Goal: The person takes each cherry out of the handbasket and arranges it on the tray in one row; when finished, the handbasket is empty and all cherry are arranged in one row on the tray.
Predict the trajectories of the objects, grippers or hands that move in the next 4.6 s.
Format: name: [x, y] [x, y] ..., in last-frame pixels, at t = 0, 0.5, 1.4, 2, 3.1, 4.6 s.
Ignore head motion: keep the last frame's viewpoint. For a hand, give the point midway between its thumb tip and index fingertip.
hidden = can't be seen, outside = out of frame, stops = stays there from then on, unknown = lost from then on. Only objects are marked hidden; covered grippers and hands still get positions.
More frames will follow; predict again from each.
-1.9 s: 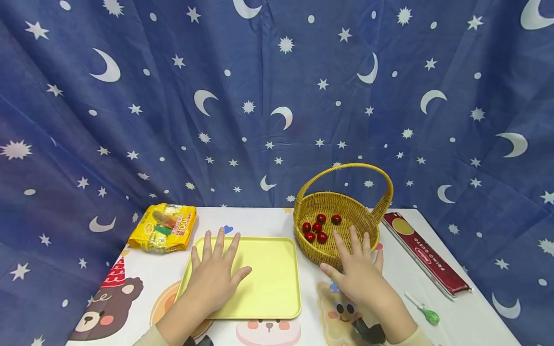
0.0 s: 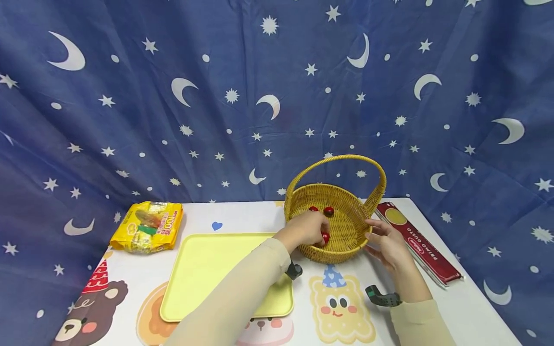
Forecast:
red cherry: [325, 237] [321, 224] [275, 254] stops
red cherry: [309, 221] [309, 221] [309, 221] [309, 221] hidden [258, 248]
left hand: [325, 240] [322, 227] [279, 256] [295, 236] [319, 228] [262, 251]

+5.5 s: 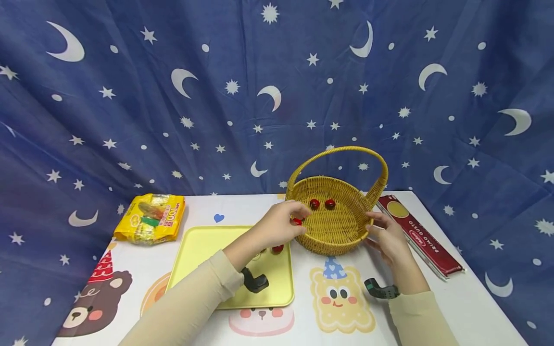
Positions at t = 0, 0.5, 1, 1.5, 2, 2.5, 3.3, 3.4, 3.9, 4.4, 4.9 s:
dark red cherry: hidden hidden hidden [324, 213] [265, 217] [239, 243] stops
red cherry: [297, 222] [297, 222] [297, 222] [297, 222] [297, 222] [297, 222] [297, 222] [297, 222] [297, 222] [322, 229] [345, 235]
left hand: [308, 223] [320, 213] [326, 230] [329, 216] [270, 220] [244, 248] [243, 240] [244, 233] [313, 227] [321, 223] [331, 230]

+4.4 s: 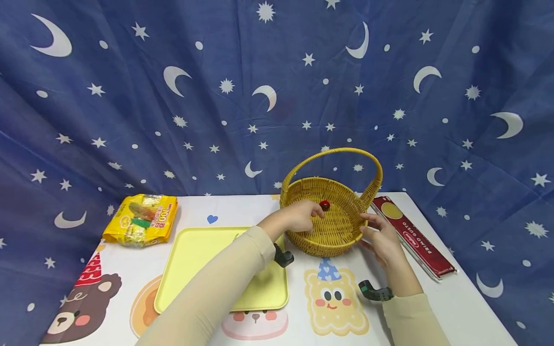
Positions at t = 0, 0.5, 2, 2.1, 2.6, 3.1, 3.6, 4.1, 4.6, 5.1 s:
red cherry: [315, 230] [340, 237] [275, 222] [258, 224] [216, 245] stops
red cherry: [309, 205] [309, 205] [309, 205] [309, 205] [309, 205] [309, 205] [309, 205] [309, 205] [309, 205] [317, 217]
left hand: [316, 225] [326, 232] [282, 224] [264, 225] [221, 246] [222, 250] [238, 237] [316, 218] [322, 209] [318, 222]

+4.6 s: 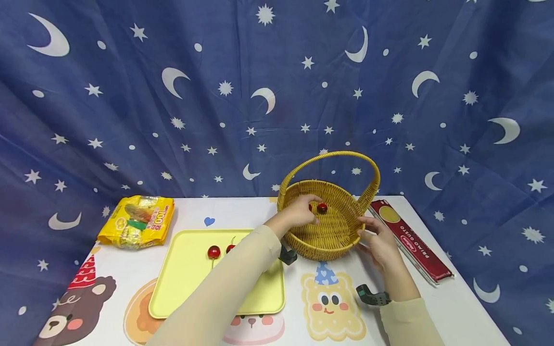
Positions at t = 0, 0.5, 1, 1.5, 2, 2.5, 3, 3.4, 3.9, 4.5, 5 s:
red cherry: [309, 207] [315, 220] [315, 217] [260, 235] [201, 242] [197, 252] stops
red cherry: [322, 208] [322, 208] [322, 208] [322, 208] [322, 208] [322, 208] [322, 208] [322, 208] [322, 208] [334, 214] [330, 218]
left hand: [319, 212] [316, 224] [317, 222] [265, 239] [205, 245] [201, 256] [199, 252] [237, 238] [323, 225] [335, 220] [329, 223]

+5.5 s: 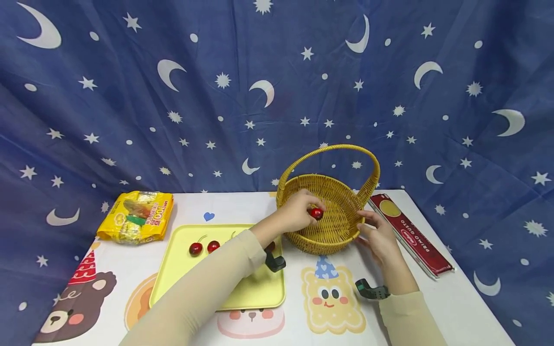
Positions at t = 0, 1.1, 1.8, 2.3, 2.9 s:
red cherry: [317, 213] [186, 242] [178, 248] stops
left hand: [320, 218] [191, 246] [182, 252] stops

